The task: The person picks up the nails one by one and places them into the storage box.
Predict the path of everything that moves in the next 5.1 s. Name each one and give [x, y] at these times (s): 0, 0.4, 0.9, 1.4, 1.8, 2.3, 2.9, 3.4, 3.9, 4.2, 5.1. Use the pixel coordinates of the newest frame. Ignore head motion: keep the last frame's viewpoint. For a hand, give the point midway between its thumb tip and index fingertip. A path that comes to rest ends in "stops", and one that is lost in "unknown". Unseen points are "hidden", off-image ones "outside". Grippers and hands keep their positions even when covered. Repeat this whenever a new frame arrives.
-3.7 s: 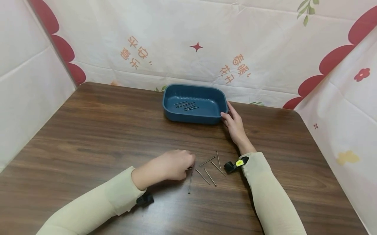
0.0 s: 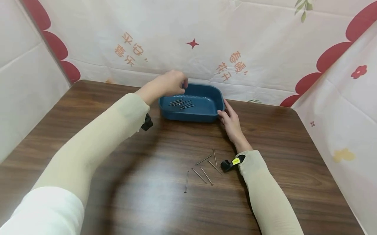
long metal nail: [204, 161] [204, 161] [204, 161] [204, 161] [206, 158] [210, 155] [210, 154] [209, 151] [211, 131] [211, 119] [201, 104]
left hand: [191, 90] [194, 110] [206, 137] [214, 151] [213, 157] [214, 157] [213, 158] [213, 154] [215, 132] [217, 119] [207, 104]

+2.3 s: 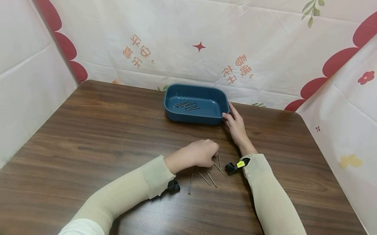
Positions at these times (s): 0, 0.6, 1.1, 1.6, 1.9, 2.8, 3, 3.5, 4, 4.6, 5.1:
long metal nail: [214, 157] [215, 156] [214, 153] [216, 133] [217, 121] [206, 106] [205, 107] [203, 109] [201, 111] stops
left hand: [219, 159] [217, 160] [217, 156] [220, 134] [222, 121] [212, 107] [211, 108] [212, 108] [217, 102] [226, 131] [229, 155]

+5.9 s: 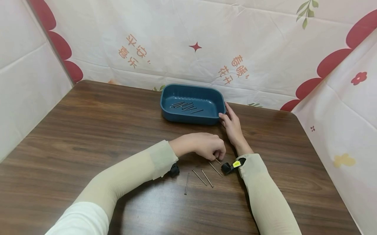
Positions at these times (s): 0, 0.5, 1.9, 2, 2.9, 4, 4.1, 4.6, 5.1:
long metal nail: [217, 161] [213, 154] hidden hidden [201, 104] hidden hidden hidden hidden
left hand: [222, 159] [218, 153] [219, 143] [219, 137] [208, 104] [207, 103] [208, 101] [212, 107] [208, 131]

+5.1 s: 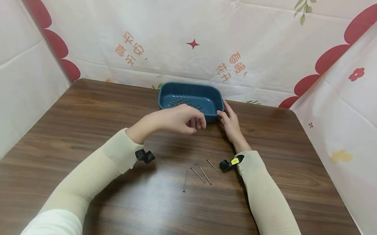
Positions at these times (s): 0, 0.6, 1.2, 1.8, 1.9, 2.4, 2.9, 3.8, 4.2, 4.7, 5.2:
long metal nail: [213, 166] [213, 166] [216, 169] [214, 169] [214, 169] [209, 163] [211, 162] [210, 141] [203, 114] [187, 96] hidden
left hand: [206, 129] [217, 156] [222, 169] [219, 167] [218, 166] [212, 161] [212, 161] [212, 140] [207, 114] [192, 97] [184, 98]

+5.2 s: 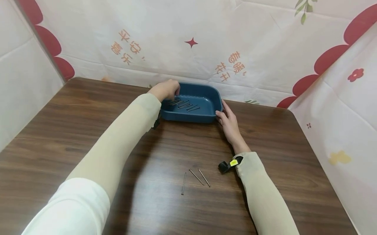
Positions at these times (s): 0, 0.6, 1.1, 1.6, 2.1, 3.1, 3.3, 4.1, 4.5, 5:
left hand: [182, 97] [180, 98] [186, 90] [199, 105] [207, 140] [213, 181] [213, 181] [213, 181] [212, 182] [210, 172]

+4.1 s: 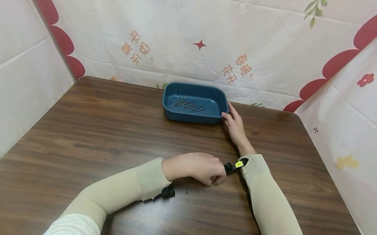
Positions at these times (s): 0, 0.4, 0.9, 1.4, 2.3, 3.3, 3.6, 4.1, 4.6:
long metal nail: [213, 181] [213, 182] [213, 174] [215, 145] hidden hidden hidden hidden [202, 104]
left hand: [218, 182] [217, 182] [216, 172] [218, 144] [215, 104] [212, 104] [214, 101] [222, 108] [218, 136]

